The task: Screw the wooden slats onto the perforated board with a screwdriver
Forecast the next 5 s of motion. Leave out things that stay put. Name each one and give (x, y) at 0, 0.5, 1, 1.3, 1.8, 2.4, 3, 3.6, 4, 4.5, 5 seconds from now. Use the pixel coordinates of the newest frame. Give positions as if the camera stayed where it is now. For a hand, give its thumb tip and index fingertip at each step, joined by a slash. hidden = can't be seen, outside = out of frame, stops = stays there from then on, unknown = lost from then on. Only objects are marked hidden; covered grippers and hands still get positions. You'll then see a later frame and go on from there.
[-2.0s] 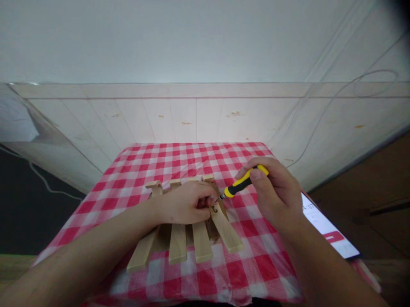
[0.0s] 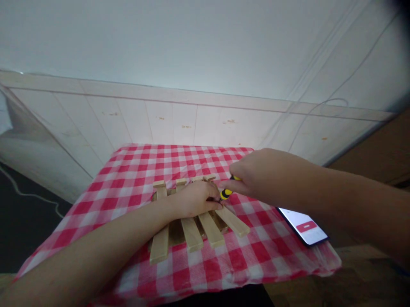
yellow and black screwdriver: (227, 190) (227, 190) (221, 181) (220, 181) (220, 180) (223, 177) (217, 182) (220, 179) (219, 180) (223, 181) (227, 183)
right hand: (223, 184)/(239, 190) (224, 186)/(245, 190) (214, 171)/(208, 170) (217, 174)/(210, 177) (215, 170)/(204, 161) (221, 167)/(217, 170) (225, 179)/(210, 177) (220, 167)/(216, 172) (216, 171)/(206, 164) (221, 171)/(217, 171) (225, 175)/(213, 165)

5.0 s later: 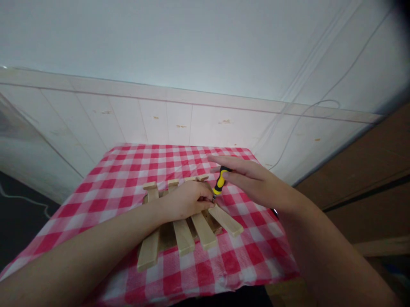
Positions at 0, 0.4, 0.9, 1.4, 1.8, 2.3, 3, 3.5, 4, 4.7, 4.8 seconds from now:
yellow and black screwdriver: (220, 183) (215, 180) (220, 181) (235, 205) (232, 210) (229, 216) (228, 217) (269, 197) (229, 181) stops
left hand: (211, 204)/(209, 209) (212, 204)/(208, 210) (211, 205)/(211, 209) (208, 208)/(213, 211) (203, 206)/(199, 210) (207, 205)/(202, 208) (215, 212)/(214, 211) (216, 214)/(214, 213) (214, 215)/(206, 214) stops
right hand: (218, 175)/(206, 165) (210, 173)/(203, 167) (219, 178)/(217, 176) (215, 192)/(215, 196) (232, 228)/(226, 226) (227, 232)/(227, 235) (225, 229)/(227, 234) (262, 177)/(242, 175) (227, 178)/(226, 174) (226, 179)/(226, 178) (221, 176)/(221, 177)

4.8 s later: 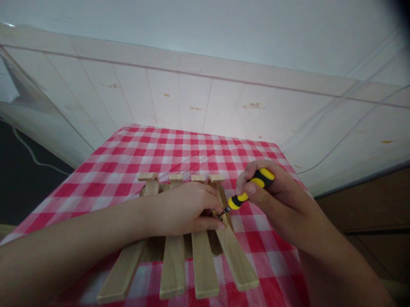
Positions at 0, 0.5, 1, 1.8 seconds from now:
yellow and black screwdriver: (246, 193) (224, 187) (230, 190) (222, 190)
left hand: (223, 228)/(211, 225) (222, 228)/(204, 225) (224, 232)/(203, 225) (224, 229)/(200, 222)
right hand: (241, 183)/(240, 183) (217, 175)/(230, 184) (226, 171)/(235, 179) (219, 170)/(214, 172)

